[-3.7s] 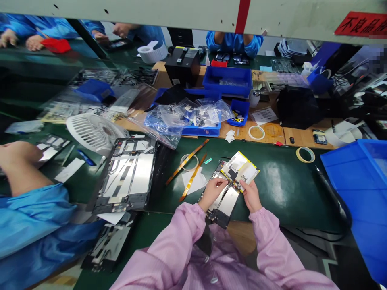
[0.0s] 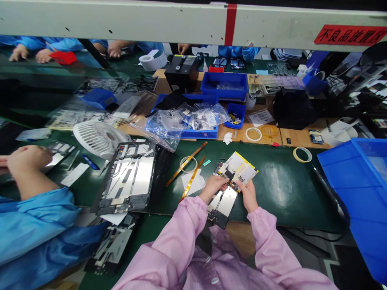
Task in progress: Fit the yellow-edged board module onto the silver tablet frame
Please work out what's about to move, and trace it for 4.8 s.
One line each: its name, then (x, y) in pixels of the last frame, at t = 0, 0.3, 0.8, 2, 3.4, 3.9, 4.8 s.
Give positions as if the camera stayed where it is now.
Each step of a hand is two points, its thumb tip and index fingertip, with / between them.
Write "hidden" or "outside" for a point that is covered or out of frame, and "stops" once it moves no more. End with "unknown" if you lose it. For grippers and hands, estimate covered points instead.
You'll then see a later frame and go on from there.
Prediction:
yellow-edged board module: (238, 171) (237, 171) (237, 172) (237, 171) (236, 173) (236, 173) (235, 190)
silver tablet frame: (222, 197) (222, 197) (222, 197) (222, 197) (219, 195) (218, 197) (217, 231)
left hand: (229, 179)/(227, 184) (228, 180)/(227, 184) (225, 179)/(224, 183) (227, 176)/(226, 181) (213, 214)/(211, 213) (211, 219)/(210, 221) (201, 263)/(208, 244)
right hand: (238, 181)/(241, 173) (238, 181)/(241, 173) (236, 181)/(239, 174) (234, 185)/(227, 180) (244, 175)/(250, 169) (246, 169)/(246, 169) (241, 197)/(238, 190)

